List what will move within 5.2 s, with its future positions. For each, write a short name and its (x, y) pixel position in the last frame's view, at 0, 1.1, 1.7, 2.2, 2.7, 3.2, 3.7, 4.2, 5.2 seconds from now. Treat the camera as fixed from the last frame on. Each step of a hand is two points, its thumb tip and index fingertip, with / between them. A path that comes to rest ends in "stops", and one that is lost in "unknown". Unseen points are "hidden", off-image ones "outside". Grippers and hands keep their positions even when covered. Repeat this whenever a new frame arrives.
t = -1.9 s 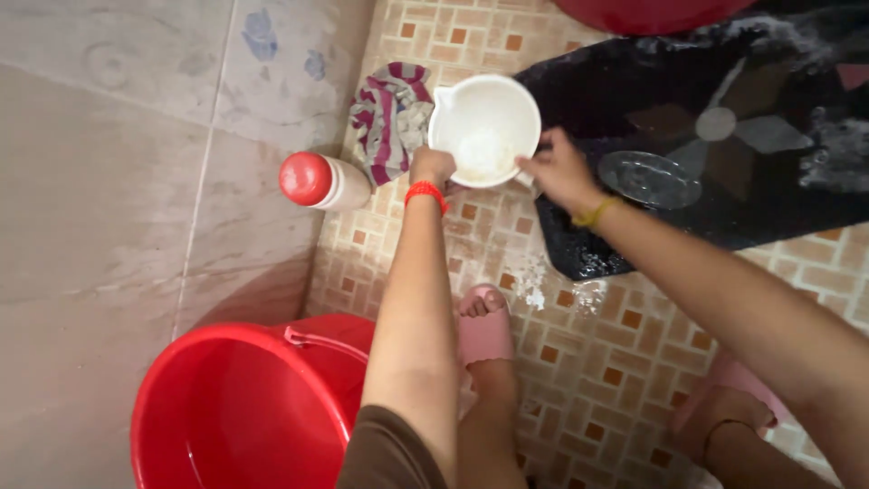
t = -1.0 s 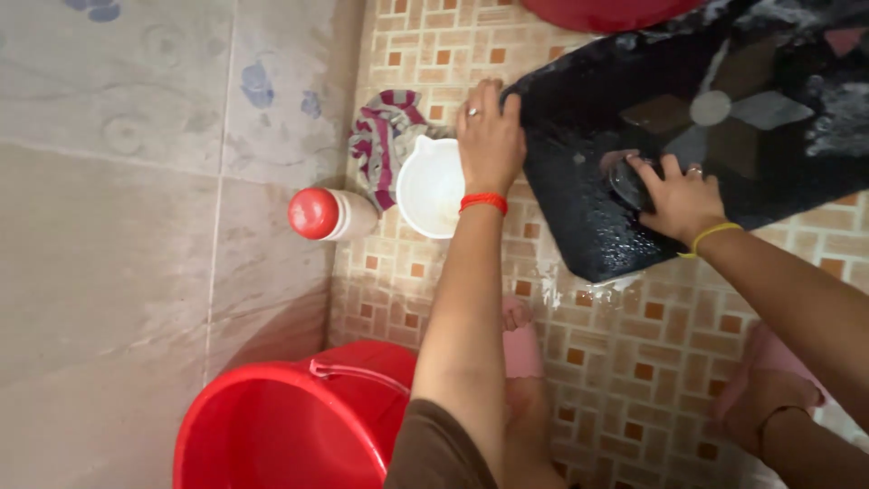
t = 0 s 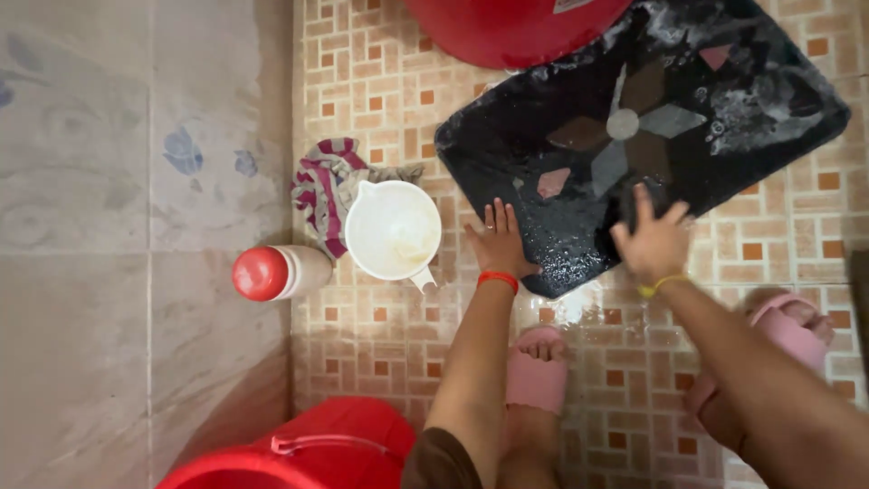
black oval scrub brush: (641, 208) (701, 170) stops
green marbled plastic jug: hidden outside outside outside outside outside outside (590, 16) (690, 259)
left hand: (536, 274)/(505, 205) outside outside outside outside outside outside outside (562, 241)/(542, 216)

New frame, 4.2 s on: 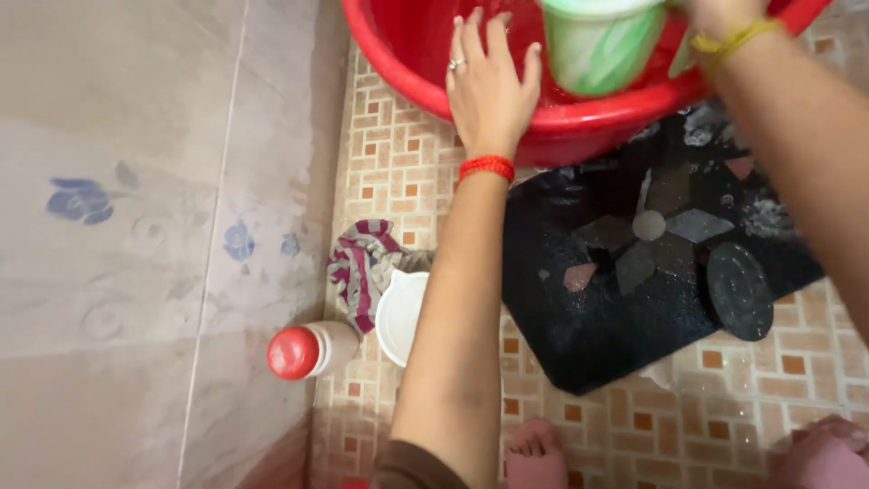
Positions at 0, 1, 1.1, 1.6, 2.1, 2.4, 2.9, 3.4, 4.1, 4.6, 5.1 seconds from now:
black mat with flower pattern: (649, 232) (649, 232) (649, 232) (649, 232) (640, 229) (647, 241) (648, 244) (640, 282) (635, 253) stops
black oval scrub brush: (740, 291) (740, 291) (740, 291) (740, 291) (740, 291) (740, 291) (728, 281) (705, 303) (610, 321) (573, 333) (629, 291)
green marbled plastic jug: (620, 151) (708, 363) (687, 363) (788, 261) outside (852, 303) stops
left hand: (530, 46)/(498, 19) (589, 339)/(570, 311) (584, 335)/(568, 312) (544, 350)/(554, 319) (559, 355)/(557, 348) (567, 370)/(569, 355) (620, 315)/(616, 301) (588, 410)/(578, 393) (552, 381)/(541, 305) (543, 368)/(513, 286) (541, 365)/(511, 284)

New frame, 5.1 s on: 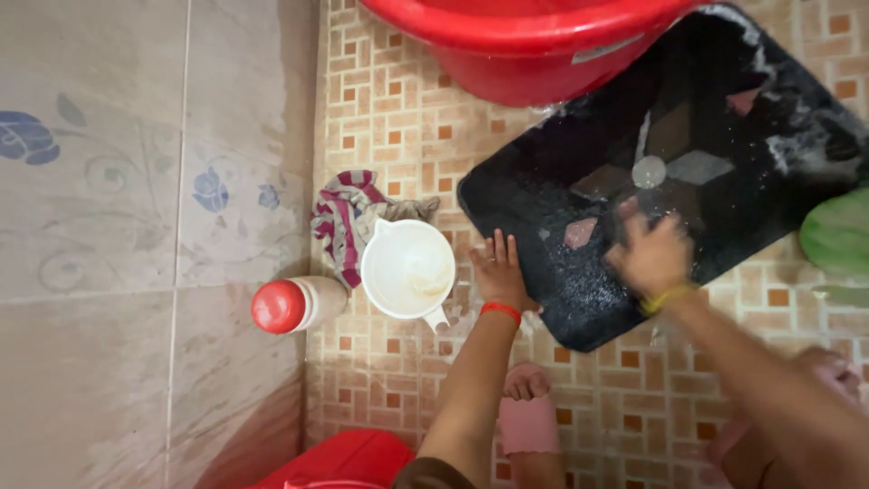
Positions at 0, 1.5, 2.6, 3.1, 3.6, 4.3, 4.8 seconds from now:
black oval scrub brush: (635, 231) (677, 243) (678, 213) (731, 213) (728, 241) (751, 232) (736, 237)
left hand: (539, 315)/(509, 233) (555, 308)/(538, 234) (554, 315)/(579, 250) (552, 317)/(522, 233) (541, 321)/(511, 236) (529, 273)/(503, 233) (511, 255)/(501, 230)
right hand: (609, 254)/(631, 201) (647, 269)/(679, 217) (652, 248)/(700, 200) (678, 248)/(713, 206) (696, 263)/(730, 227) (701, 259)/(755, 220) (707, 262)/(749, 217)

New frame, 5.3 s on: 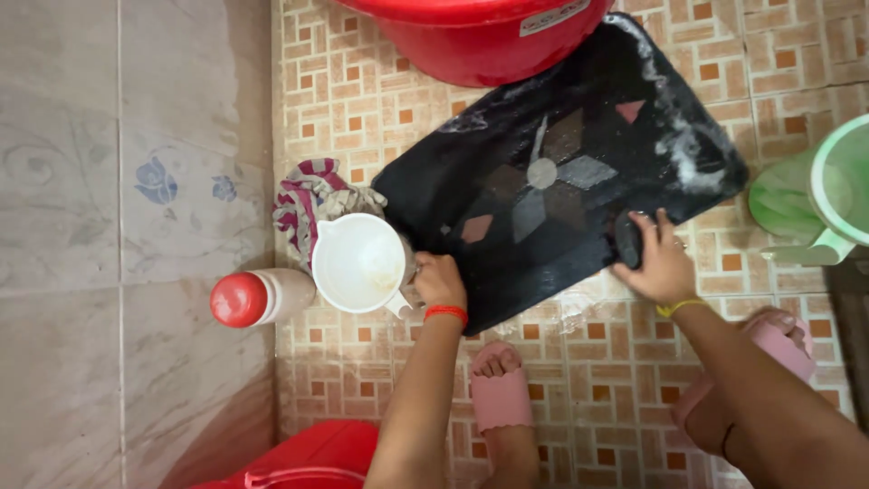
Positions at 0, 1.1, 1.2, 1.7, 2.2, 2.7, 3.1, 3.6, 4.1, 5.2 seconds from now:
black mat with flower pattern: (543, 177) (542, 157) stops
black oval scrub brush: (629, 239) (544, 253) (595, 221) (537, 246) (525, 217) (677, 133) (702, 148) (576, 247) (701, 147) (699, 148)
left hand: (437, 264)/(430, 261) (512, 288)/(482, 207) (508, 288)/(481, 206) (485, 261)/(487, 209) (490, 270)/(474, 212) (497, 268)/(472, 201) (492, 264)/(456, 195) (485, 269)/(463, 204) (490, 267)/(456, 199) (490, 265)/(463, 201)
right hand: (615, 266)/(635, 210) (546, 271)/(541, 220) (584, 244)/(580, 194) (545, 266)/(518, 219) (521, 255)/(506, 198) (647, 153)/(686, 98) (672, 168)/(708, 116) (577, 282)/(544, 241) (663, 174)/(696, 121) (662, 173)/(695, 121)

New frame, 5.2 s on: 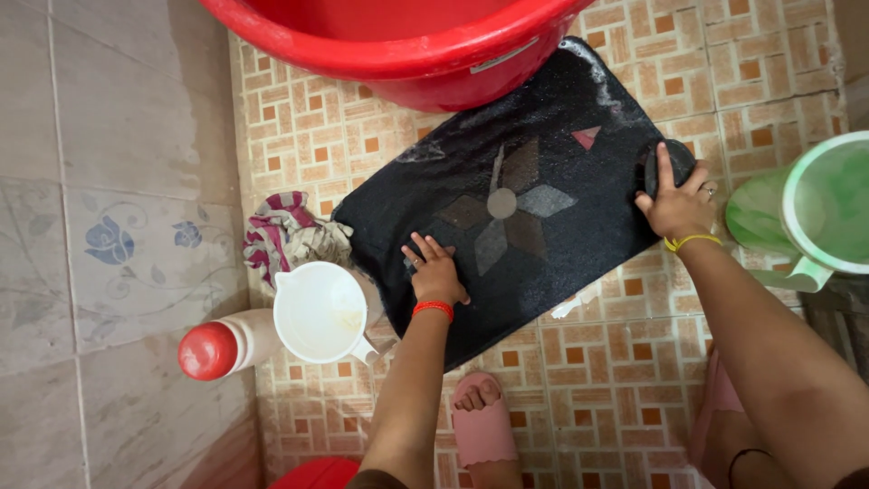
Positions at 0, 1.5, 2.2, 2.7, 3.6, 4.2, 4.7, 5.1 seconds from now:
black mat with flower pattern: (504, 206) (504, 206) (506, 199) (507, 201) (544, 214) stops
black oval scrub brush: (668, 171) (669, 169) (614, 150) (636, 138) (557, 196) (467, 288) (475, 227) (481, 238)
left hand: (468, 304)/(436, 239) (468, 303)/(434, 237) (463, 245)/(434, 227) (479, 237)/(447, 195) (465, 322)/(416, 239) (457, 320)/(405, 254) (448, 303)/(439, 265) (444, 301)/(437, 260)
right hand: (634, 197)/(662, 144) (634, 195)/(662, 144) (598, 163)/(632, 130) (623, 167)/(663, 119) (541, 219)/(540, 167) (489, 305)/(445, 274) (475, 259)/(457, 214) (487, 273)/(463, 228)

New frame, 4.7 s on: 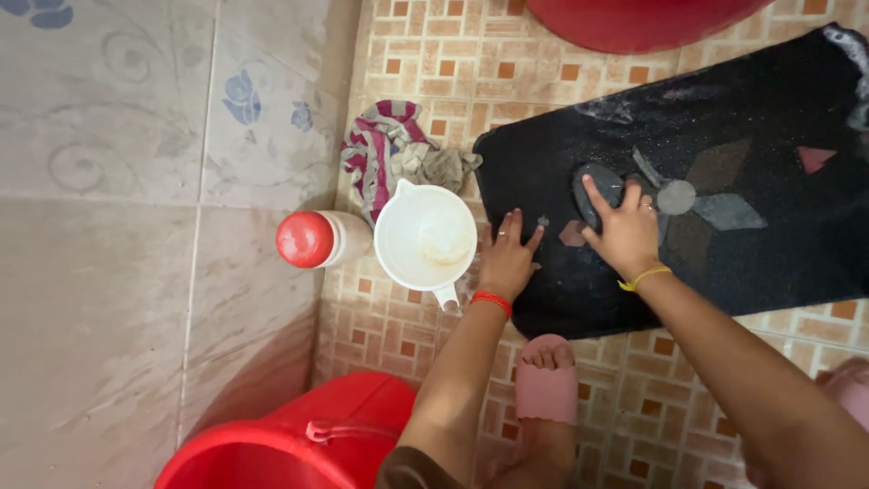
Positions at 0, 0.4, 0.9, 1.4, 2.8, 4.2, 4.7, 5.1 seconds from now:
black oval scrub brush: (599, 198) (602, 212) (601, 212) (802, 176) outside outside outside outside
left hand: (537, 269)/(539, 227) (531, 266)/(538, 222) (528, 246)/(540, 215) (545, 267)/(540, 210) (802, 180)/(841, 87) (859, 18)/outside outside/(854, 17) outside
right hand: (584, 232)/(585, 179) (592, 251)/(586, 195) (589, 248)/(587, 192) (799, 221)/(789, 151) outside outside outside outside

